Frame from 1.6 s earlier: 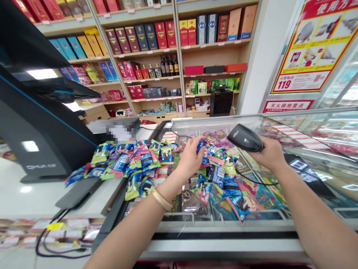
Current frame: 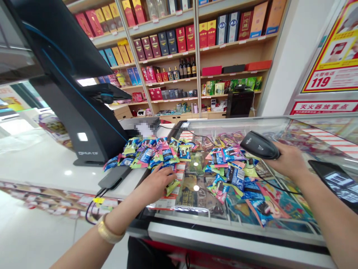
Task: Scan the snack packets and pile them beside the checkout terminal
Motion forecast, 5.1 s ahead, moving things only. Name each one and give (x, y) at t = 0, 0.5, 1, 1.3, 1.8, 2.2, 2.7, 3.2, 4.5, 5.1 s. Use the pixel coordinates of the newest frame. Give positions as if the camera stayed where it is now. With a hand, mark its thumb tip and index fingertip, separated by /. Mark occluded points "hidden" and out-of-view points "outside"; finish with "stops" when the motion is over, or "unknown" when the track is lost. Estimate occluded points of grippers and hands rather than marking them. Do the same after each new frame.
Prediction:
black handheld barcode scanner: (260, 146) (259, 147) (250, 160) (248, 161) (249, 159) (268, 140) (264, 142) (260, 145) (252, 154) (242, 163)
blue and green snack packet: (172, 185) (197, 146) (202, 154) (202, 154) (202, 154) (223, 154) hidden hidden hidden hidden
blue and green snack packet: (158, 183) (158, 183) (158, 183) (158, 183) (158, 183) (158, 183) (158, 183) (162, 184) (203, 147) (204, 148)
left hand: (163, 189)/(178, 180) (193, 146)/(201, 148) (204, 155)/(205, 154) (204, 155)/(205, 155) (204, 156)/(205, 153) (220, 162)/(225, 146) (239, 176)/(242, 154) (165, 188)/(163, 173) (206, 149)/(204, 143) (209, 156)/(196, 140)
right hand: (262, 154)/(262, 151) (261, 155)/(260, 151) (251, 167)/(246, 160) (250, 169)/(246, 164) (252, 165)/(246, 158) (267, 150)/(268, 144) (265, 151)/(265, 146) (261, 154)/(263, 149) (254, 161)/(249, 153) (248, 170)/(241, 165)

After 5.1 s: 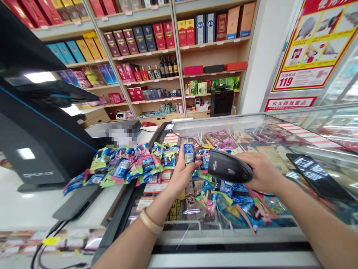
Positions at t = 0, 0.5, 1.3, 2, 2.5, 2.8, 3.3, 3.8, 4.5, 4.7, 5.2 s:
black handheld barcode scanner: (229, 167) (238, 157) (247, 144) (244, 147) (238, 158) (235, 159) (237, 156) (244, 149) (243, 151) (242, 152) (240, 159)
blue and green snack packet: (189, 153) (191, 156) (193, 160) hidden hidden hidden hidden hidden hidden hidden hidden
blue and green snack packet: (170, 158) (170, 158) (170, 158) (183, 153) (189, 156) (192, 155) (193, 157) (200, 162) hidden hidden hidden
blue, green and pink snack packet: hidden hidden hidden hidden (173, 151) (173, 151) (173, 151) (173, 151) (183, 153) (183, 154) (180, 161)
right hand: (236, 173)/(229, 169) (241, 164)/(236, 158) (246, 153)/(247, 147) (245, 155)/(244, 149) (238, 165)/(237, 162) (235, 166)/(237, 165) (239, 164)/(237, 160) (244, 159)/(244, 154) (244, 158)/(246, 159) (243, 159)/(241, 154) (239, 165)/(237, 162)

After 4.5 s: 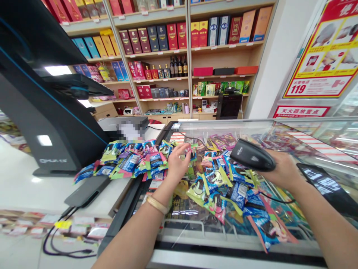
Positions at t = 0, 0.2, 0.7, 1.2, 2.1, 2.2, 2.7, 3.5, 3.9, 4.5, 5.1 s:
black handheld barcode scanner: (252, 155) (252, 156) (249, 163) (244, 166) (259, 148) (261, 146) (260, 148) (254, 154) (254, 154) (254, 155) (253, 158)
blue, green and pink snack packet: (190, 152) (191, 153) (188, 160) (192, 163) (204, 157) (209, 162) (200, 164) stops
blue, green and pink snack packet: hidden hidden hidden hidden hidden hidden hidden hidden (162, 150) (164, 152) (179, 154)
left hand: (190, 152)/(192, 146) (187, 146)/(185, 144) (188, 152)/(198, 145) (192, 154)/(201, 143) (208, 154)/(208, 142) (213, 156)/(213, 146) (183, 151)/(184, 139) (160, 148)/(156, 140) (166, 153)/(161, 145) (167, 157)/(166, 145) (173, 141)/(190, 142)
right hand: (254, 163)/(256, 164) (253, 164)/(250, 159) (248, 170)/(246, 166) (246, 173)/(244, 172) (258, 157)/(259, 152) (259, 156)/(259, 148) (259, 158)/(259, 153) (254, 162)/(254, 157) (256, 162)/(255, 158) (255, 162)/(256, 159) (254, 165)/(252, 160)

